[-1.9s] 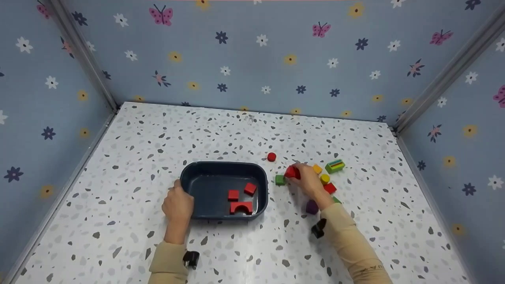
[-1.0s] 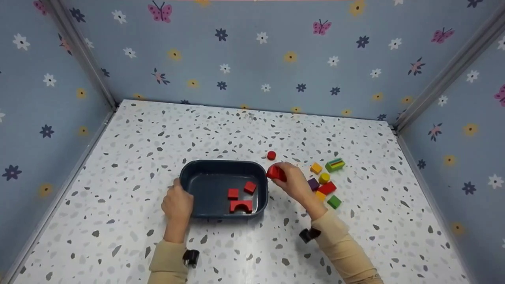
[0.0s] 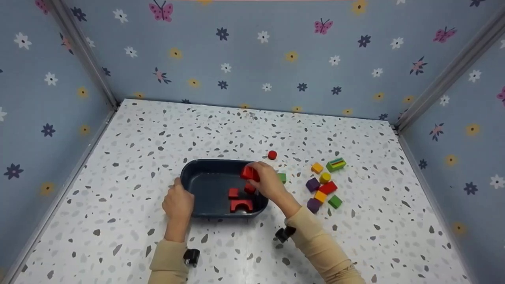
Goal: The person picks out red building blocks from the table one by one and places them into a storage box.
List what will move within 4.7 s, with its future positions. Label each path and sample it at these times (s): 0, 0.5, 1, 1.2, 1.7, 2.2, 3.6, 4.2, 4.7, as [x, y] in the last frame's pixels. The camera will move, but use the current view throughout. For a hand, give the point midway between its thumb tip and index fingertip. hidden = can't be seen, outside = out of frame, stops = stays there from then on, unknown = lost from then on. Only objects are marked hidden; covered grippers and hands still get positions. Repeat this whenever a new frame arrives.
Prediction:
red rectangular block: [250, 174] [241, 175] [235, 178] stops
right hand: [243, 170] [234, 171] [227, 173] [226, 173] [225, 174] [226, 174] [233, 164] [244, 153] [261, 146]

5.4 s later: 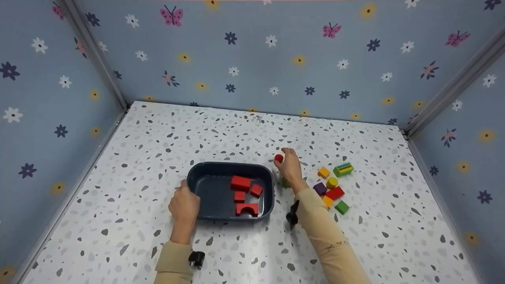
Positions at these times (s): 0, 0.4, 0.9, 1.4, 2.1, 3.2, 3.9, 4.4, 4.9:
red cylinder block: [279, 159] [279, 159] [276, 159] [277, 161] [282, 163] [280, 163] [265, 168] [248, 177] [231, 191]
right hand: [272, 151] [269, 153] [267, 156] [269, 159] [276, 162] [270, 158] [255, 162] [238, 172] [222, 186]

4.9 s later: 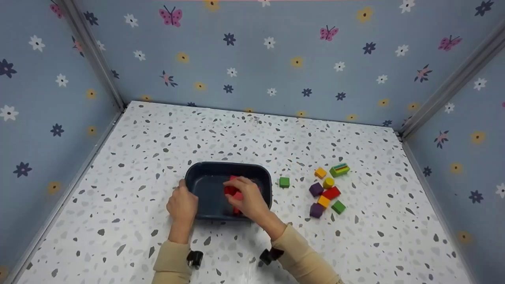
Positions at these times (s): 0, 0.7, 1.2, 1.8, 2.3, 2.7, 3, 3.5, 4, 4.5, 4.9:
red cylinder block: [230, 190] [222, 201] [223, 204] stops
right hand: [220, 185] [211, 197] [214, 201] [219, 204] [217, 204] [215, 200] [218, 193] [231, 188] [246, 186] [270, 186] [288, 187]

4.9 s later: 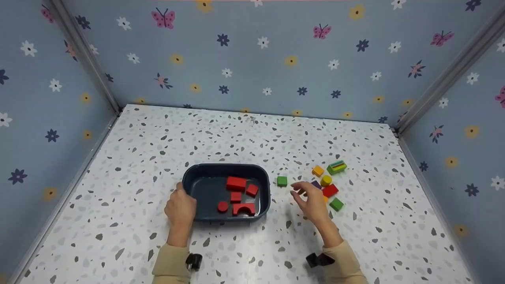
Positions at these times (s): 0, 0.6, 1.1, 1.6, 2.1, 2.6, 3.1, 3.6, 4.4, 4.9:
right hand: [286, 185] [313, 185] [323, 187] [325, 190] [322, 188] [320, 188] [319, 188] [319, 189] [323, 187] [315, 184]

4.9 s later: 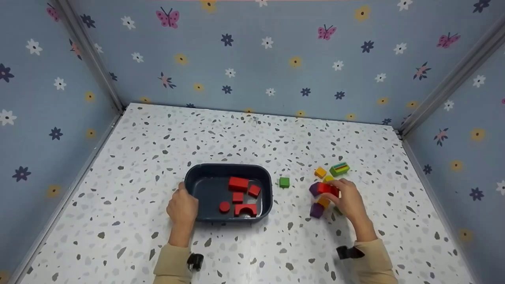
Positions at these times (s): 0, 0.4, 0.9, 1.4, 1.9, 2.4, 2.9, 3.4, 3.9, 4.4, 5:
red rectangular block: [328, 189] [319, 189] [300, 186] [280, 185] [265, 184] [252, 184] [235, 186] [223, 189] [216, 191] [213, 194] [212, 197]
right hand: [318, 185] [309, 185] [291, 183] [271, 182] [256, 181] [242, 180] [227, 183] [215, 186] [209, 188] [207, 190] [208, 193]

